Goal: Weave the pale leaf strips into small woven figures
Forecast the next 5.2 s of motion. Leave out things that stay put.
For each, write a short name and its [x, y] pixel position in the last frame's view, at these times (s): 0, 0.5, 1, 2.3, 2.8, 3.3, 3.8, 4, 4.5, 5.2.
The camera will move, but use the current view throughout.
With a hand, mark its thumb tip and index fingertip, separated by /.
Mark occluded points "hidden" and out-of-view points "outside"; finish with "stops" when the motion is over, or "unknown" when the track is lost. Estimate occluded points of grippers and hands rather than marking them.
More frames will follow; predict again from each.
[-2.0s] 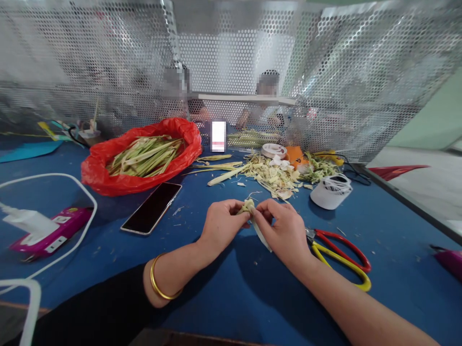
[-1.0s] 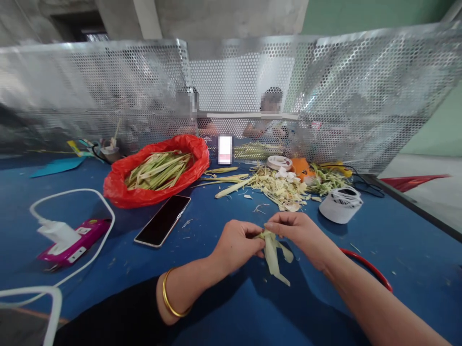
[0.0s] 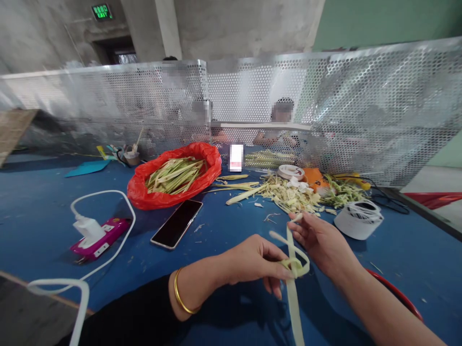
pale woven leaf strip figure: [293, 267] [286, 256] [274, 236] [266, 232] [266, 230] [262, 220] [263, 223] [263, 222] [264, 221] [259, 220]
left hand: [303, 279]/[300, 283] [296, 276]/[295, 270] [283, 245]/[282, 246] [269, 223]/[271, 232] [273, 231]/[266, 236] [264, 223]/[266, 225] [277, 229]/[272, 231] [278, 226]/[272, 230] [275, 222]/[273, 230] [265, 220]/[264, 219]
right hand: [299, 211]/[298, 215] [298, 209]/[296, 212] [296, 207]/[297, 226] [276, 224]/[273, 231] [284, 235]/[293, 246] [290, 223]/[293, 233] [261, 255]/[259, 258] [266, 257]/[260, 261] [271, 253]/[259, 253] [260, 272]/[255, 273]

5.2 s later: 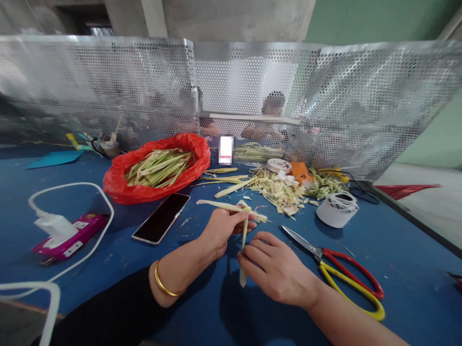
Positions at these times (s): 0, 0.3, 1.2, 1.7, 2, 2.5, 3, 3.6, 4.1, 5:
pale woven leaf strip figure: [246, 212] [248, 215] [267, 236] [265, 232] [255, 220] [254, 217] [250, 213] [255, 220] [254, 221] [258, 220]
left hand: [253, 212]/[251, 212] [253, 214]/[253, 214] [276, 228]/[275, 244] [275, 241]/[274, 241] [263, 224]/[261, 226] [261, 221]/[261, 218] [256, 218]/[257, 215] [259, 226]/[260, 228] [256, 227]/[259, 231] [266, 230]/[264, 228]
right hand: [245, 264]/[241, 265] [240, 276]/[234, 274] [267, 213]/[272, 224] [269, 211]/[275, 224] [258, 226]/[255, 226] [259, 228]/[262, 234] [271, 217]/[265, 218] [259, 236]/[259, 234] [265, 227]/[265, 233] [268, 224]/[268, 230]

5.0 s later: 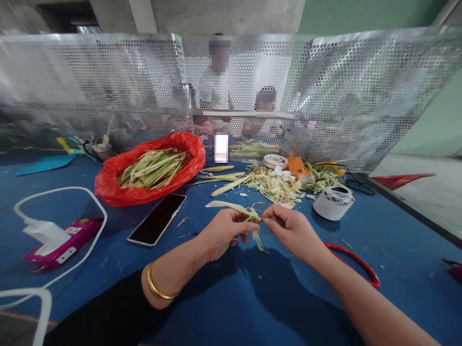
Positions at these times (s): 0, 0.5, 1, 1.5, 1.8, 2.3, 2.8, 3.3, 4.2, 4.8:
pale woven leaf strip figure: [253, 217] [249, 216] [249, 215] [248, 221] [254, 229] [256, 237] [256, 232] [265, 243] stops
left hand: [262, 227]/[260, 225] [258, 219]/[255, 224] [259, 221]/[260, 218] [261, 221]/[258, 225] [271, 232]/[268, 245] [273, 247]/[271, 250] [270, 234]/[272, 242] [279, 251]/[284, 268] [270, 247]/[274, 237] [271, 248]/[273, 241]
right hand: [264, 220]/[264, 227] [257, 224]/[260, 231] [260, 222]/[261, 229] [259, 220]/[254, 226] [258, 216]/[262, 231] [260, 213]/[265, 227] [270, 204]/[271, 204] [256, 219]/[266, 228] [261, 214]/[269, 224] [268, 207]/[267, 212]

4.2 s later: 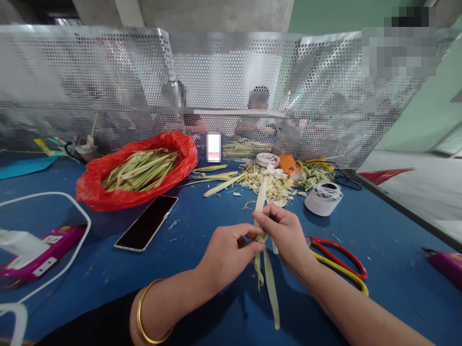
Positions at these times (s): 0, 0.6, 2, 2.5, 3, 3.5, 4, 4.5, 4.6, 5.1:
pale woven leaf strip figure: [259, 238] [259, 241] [247, 218] [246, 217] [250, 221] [250, 226] [254, 236] stops
left hand: [262, 247]/[266, 236] [264, 248]/[266, 240] [247, 218]/[242, 218] [254, 219]/[248, 212] [252, 223]/[247, 215] [248, 222]/[247, 215] [252, 233]/[254, 216] [256, 232]/[259, 221] [257, 233]/[261, 230] [252, 233]/[263, 233]
right hand: [253, 214]/[261, 224] [260, 206]/[260, 212] [241, 230]/[251, 232] [254, 225]/[249, 221] [248, 217]/[252, 229] [258, 207]/[259, 221] [245, 222]/[250, 231] [252, 215]/[255, 222] [252, 216]/[255, 222] [256, 212]/[254, 212]

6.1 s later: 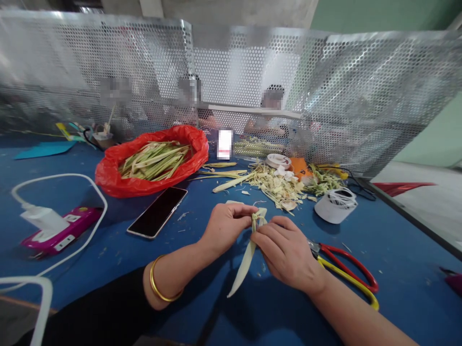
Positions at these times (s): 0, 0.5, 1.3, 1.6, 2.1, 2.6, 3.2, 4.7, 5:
left hand: [255, 220]/[260, 211] [257, 220]/[268, 210] [258, 208]/[261, 208] [258, 222]/[260, 209] [258, 221]/[262, 212] [255, 221]/[259, 214] [251, 209]/[258, 209] [262, 219]/[256, 222] [257, 213]/[258, 214]
right hand: [261, 240]/[250, 243] [264, 236]/[255, 238] [259, 240]/[248, 242] [254, 243]/[244, 244] [262, 219]/[262, 223] [268, 216]/[267, 224] [263, 218]/[259, 221] [260, 218]/[259, 221] [263, 216]/[263, 223]

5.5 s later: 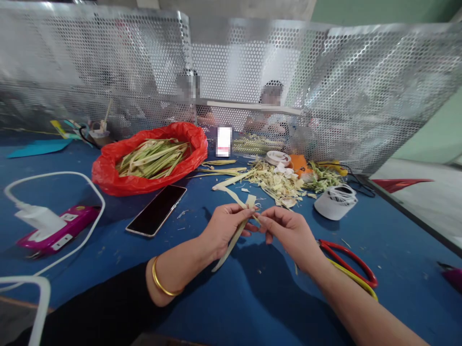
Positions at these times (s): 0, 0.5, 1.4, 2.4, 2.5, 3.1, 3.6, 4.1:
pale woven leaf strip figure: [251, 210] [258, 219] [262, 232] [255, 213] [253, 211] [255, 213] [254, 211] [253, 209]
left hand: [257, 209]/[258, 211] [267, 225]/[266, 229] [262, 232]/[270, 241] [255, 216]/[264, 213] [256, 216]/[263, 213] [264, 218]/[267, 216] [262, 216]/[266, 211] [260, 214]/[266, 212]
right hand: [258, 216]/[259, 224] [261, 215]/[262, 220] [262, 213]/[262, 228] [270, 213]/[268, 221] [254, 224]/[253, 234] [251, 227]/[253, 242] [267, 210]/[265, 208] [255, 221]/[255, 230]

